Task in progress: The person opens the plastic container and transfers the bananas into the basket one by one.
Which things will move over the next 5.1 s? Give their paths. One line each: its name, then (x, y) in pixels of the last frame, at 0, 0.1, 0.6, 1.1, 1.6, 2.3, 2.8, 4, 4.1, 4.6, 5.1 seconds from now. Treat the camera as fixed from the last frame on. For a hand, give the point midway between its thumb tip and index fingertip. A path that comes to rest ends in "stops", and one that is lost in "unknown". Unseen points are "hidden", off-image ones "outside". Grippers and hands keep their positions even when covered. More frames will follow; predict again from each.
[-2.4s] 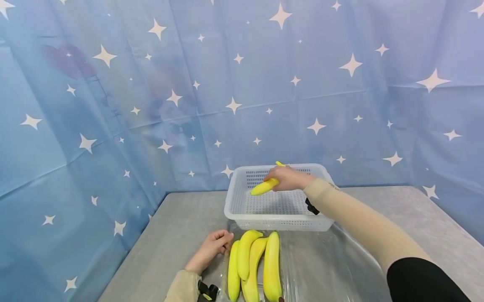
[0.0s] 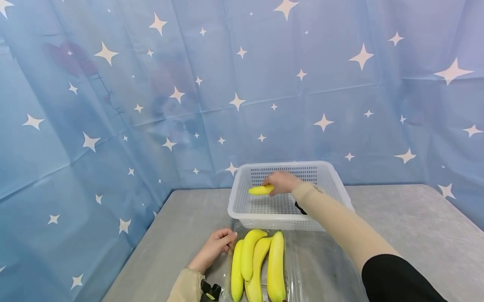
small yellow banana: (267, 190) (266, 189) (263, 193) (268, 200) (284, 204) stops
right hand: (272, 192) (272, 192) (273, 196) (278, 200) (274, 187) (264, 197) (253, 243) (254, 256) (254, 256) (254, 257) (255, 253)

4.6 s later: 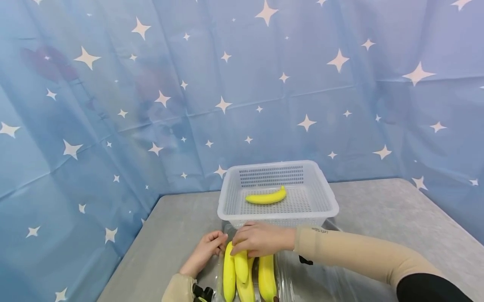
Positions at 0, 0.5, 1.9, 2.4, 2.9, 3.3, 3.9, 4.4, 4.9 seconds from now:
small yellow banana: (240, 256) (240, 251) (238, 246) (237, 242) (236, 237) (236, 229) (237, 218) (239, 212) (241, 211)
right hand: (245, 256) (245, 251) (243, 245) (242, 240) (242, 236) (241, 230) (242, 219) (245, 214) (246, 212)

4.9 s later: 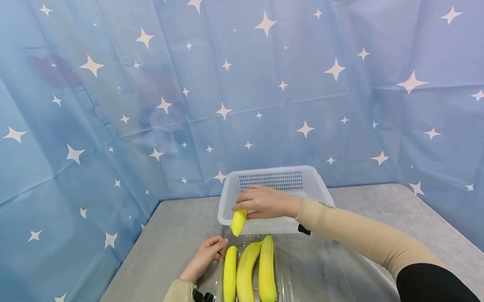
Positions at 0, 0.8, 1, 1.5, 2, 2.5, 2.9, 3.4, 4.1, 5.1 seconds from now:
small yellow banana: (240, 215) (239, 211) (239, 210) (240, 208) (244, 202) (245, 197) stops
right hand: (246, 216) (245, 212) (246, 211) (246, 210) (249, 203) (251, 198) stops

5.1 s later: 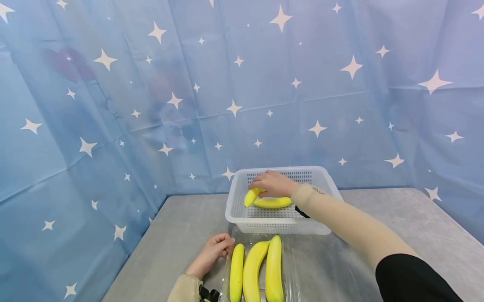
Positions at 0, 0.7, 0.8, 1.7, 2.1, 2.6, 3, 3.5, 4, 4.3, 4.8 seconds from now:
small yellow banana: (253, 192) (251, 192) (251, 192) (252, 197) (253, 199) (250, 203) stops
right hand: (260, 194) (257, 193) (257, 194) (258, 199) (259, 201) (260, 197) (260, 196) (260, 193) (261, 193) (259, 203) (257, 238)

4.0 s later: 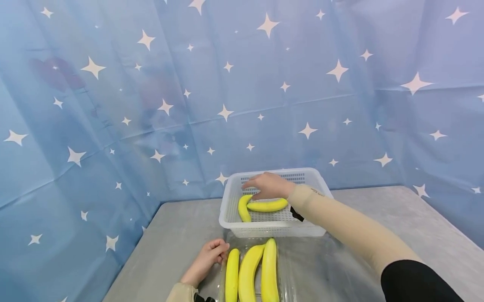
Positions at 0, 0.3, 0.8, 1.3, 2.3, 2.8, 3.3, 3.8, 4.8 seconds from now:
right hand: (253, 196) (251, 205) (249, 241) (257, 268) (271, 274) stops

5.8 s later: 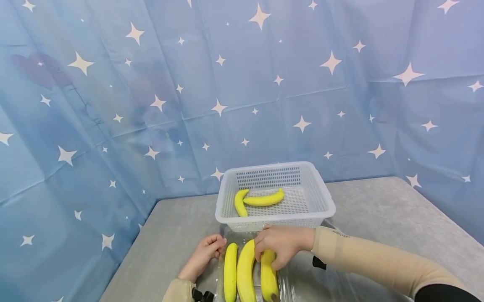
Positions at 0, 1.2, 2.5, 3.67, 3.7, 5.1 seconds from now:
large yellow banana: (268, 268) (267, 268) (268, 268) (268, 268) (268, 268) (266, 258)
right hand: (270, 264) (271, 275) (273, 263) (273, 266) (273, 266) (274, 251)

